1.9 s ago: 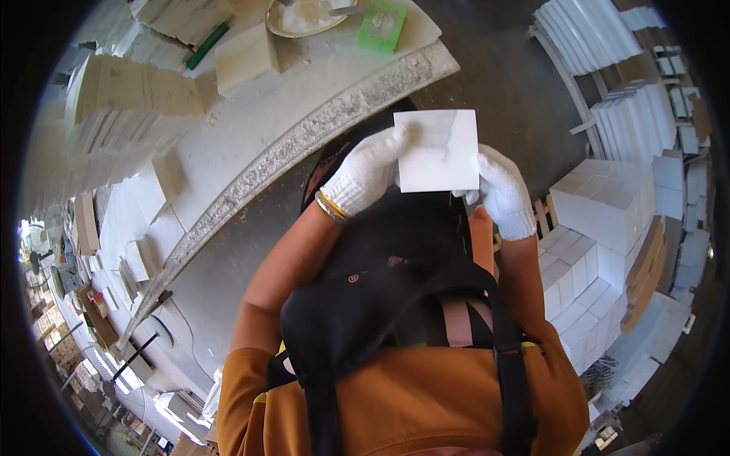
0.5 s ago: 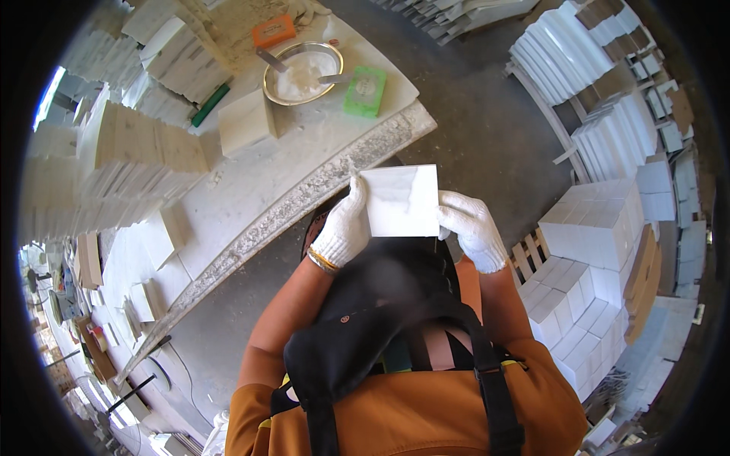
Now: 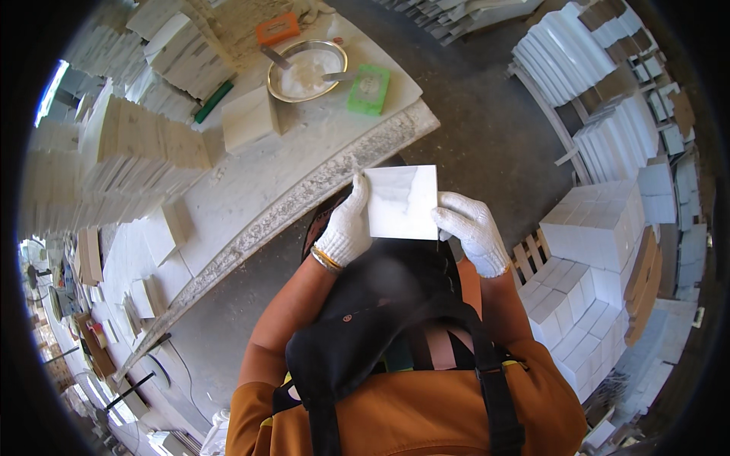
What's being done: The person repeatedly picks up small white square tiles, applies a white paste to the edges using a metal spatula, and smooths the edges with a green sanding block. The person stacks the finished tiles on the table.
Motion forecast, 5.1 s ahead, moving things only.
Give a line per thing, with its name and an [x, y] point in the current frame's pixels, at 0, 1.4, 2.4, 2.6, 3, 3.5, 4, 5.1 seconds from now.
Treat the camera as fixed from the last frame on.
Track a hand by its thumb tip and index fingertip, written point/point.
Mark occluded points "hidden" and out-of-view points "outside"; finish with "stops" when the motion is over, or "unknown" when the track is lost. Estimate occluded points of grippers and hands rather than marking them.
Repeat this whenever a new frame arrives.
white square tile with gray patch: [401, 202] [162, 214] [90, 135] [92, 132] [100, 136] [99, 138] [89, 135] [89, 135]
white square tile with thin vein: [248, 117] [248, 117] [248, 117] [248, 117] [248, 117] [248, 117] [258, 116] [397, 184]
left hand: [360, 172]/[393, 176] [162, 216]/[170, 177] [117, 117]/[97, 106] [124, 113]/[98, 99] [119, 116]/[112, 101] [107, 122]/[107, 103] [280, 115]/[235, 99] [368, 187]/[346, 154]
right hand: [436, 212]/[425, 202] [433, 155]/[421, 149] [426, 171]/[413, 168] [426, 171]/[413, 168] [427, 177]/[414, 174] [431, 179]/[419, 177] [423, 180]/[411, 177] [422, 177]/[407, 165]

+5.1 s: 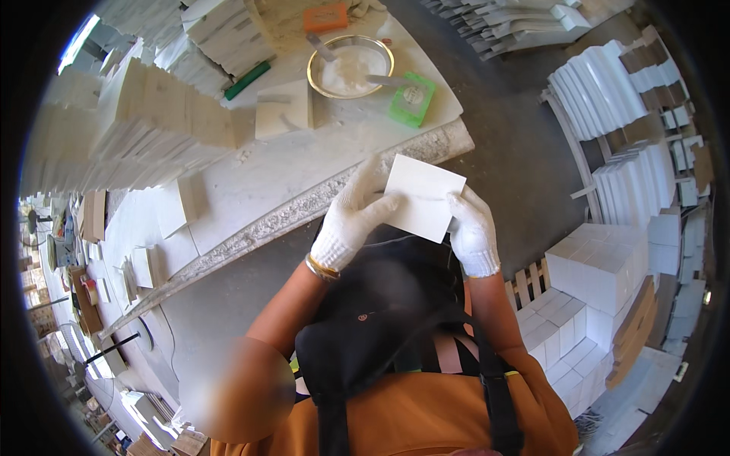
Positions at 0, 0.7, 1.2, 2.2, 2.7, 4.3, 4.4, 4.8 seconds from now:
white square tile with thin vein: [423, 198] [431, 207] [427, 210] [437, 202] [420, 204] [423, 216] [426, 214] [416, 196]
left hand: [396, 199]/[378, 160] [379, 181]/[415, 188] [389, 165]/[416, 176] [395, 210]/[412, 199] [401, 197]/[411, 185] [408, 219]/[416, 207] [408, 223]/[415, 211] [399, 219]/[408, 206]
right hand: [449, 197]/[435, 180] [467, 201]/[447, 184] [460, 204]/[444, 187] [472, 199]/[455, 188] [446, 226]/[436, 207] [451, 220]/[438, 205] [451, 218]/[439, 204] [442, 207]/[432, 191]

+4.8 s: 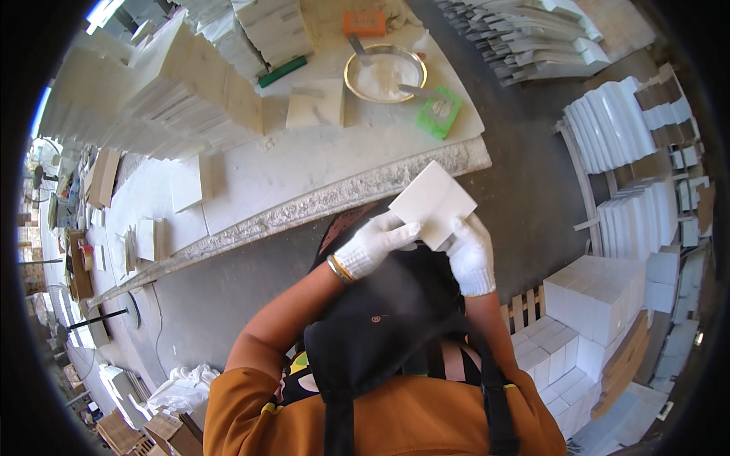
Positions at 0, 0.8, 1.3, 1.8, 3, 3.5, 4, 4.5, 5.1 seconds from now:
white square tile with thin vein: [432, 204] [381, 170] [439, 152] [463, 144] [471, 139] stops
green sanding block: [439, 112] [443, 109] [506, 168] [502, 161] [496, 148] [499, 151] [496, 147] [501, 152] [495, 158]
left hand: [416, 223]/[423, 213] [377, 158]/[375, 159] [442, 137]/[440, 134] [463, 126]/[467, 108] [466, 168]/[476, 122] stops
right hand: [455, 218]/[446, 202] [438, 129]/[450, 103] [514, 179]/[511, 157] [513, 171]/[504, 152] [503, 160]/[499, 141] [504, 162]/[506, 142] [499, 161]/[501, 143] [505, 163]/[504, 145] [504, 172]/[509, 154]

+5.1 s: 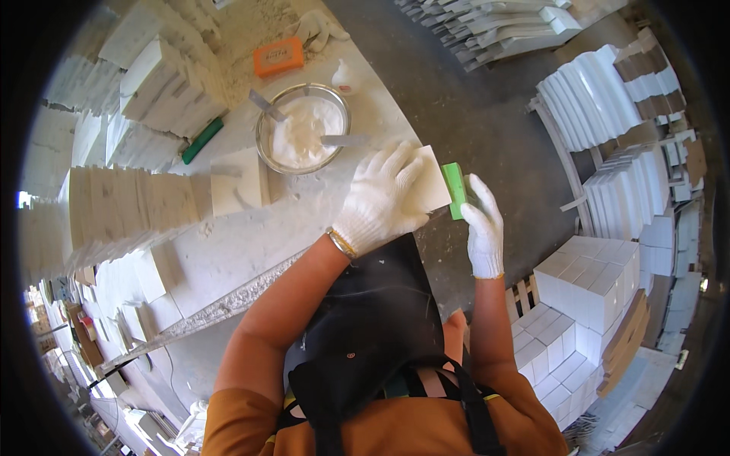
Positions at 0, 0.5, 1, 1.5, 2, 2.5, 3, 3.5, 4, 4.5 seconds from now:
white square tile with gray patch: [69, 204] [69, 204] [69, 204] [69, 204] [69, 204] hidden hidden hidden hidden [187, 333]
white square tile with thin vein: [416, 182] [417, 182] [385, 227] [352, 258] [208, 263] [70, 189] [68, 210] [76, 191] [97, 256] [270, 289]
green sanding block: [455, 190] [451, 180] [426, 161] [384, 178] stops
left hand: [419, 214]/[420, 159] [421, 212]/[421, 153] [388, 259]/[370, 193] [365, 282]/[337, 238] [257, 283]/[167, 246] [81, 189]/[59, 180] [65, 227]/[55, 207] [93, 200]/[57, 190] [148, 288]/[49, 245] [245, 344]/[135, 275]
right hand: [466, 207]/[473, 179] [453, 198]/[458, 172] [432, 182]/[441, 153] [386, 240]/[387, 203] [391, 271]/[380, 250] [398, 266]/[389, 248] [391, 263]/[383, 245] [395, 265]/[387, 247] [368, 261]/[345, 245] [293, 300]/[274, 275]

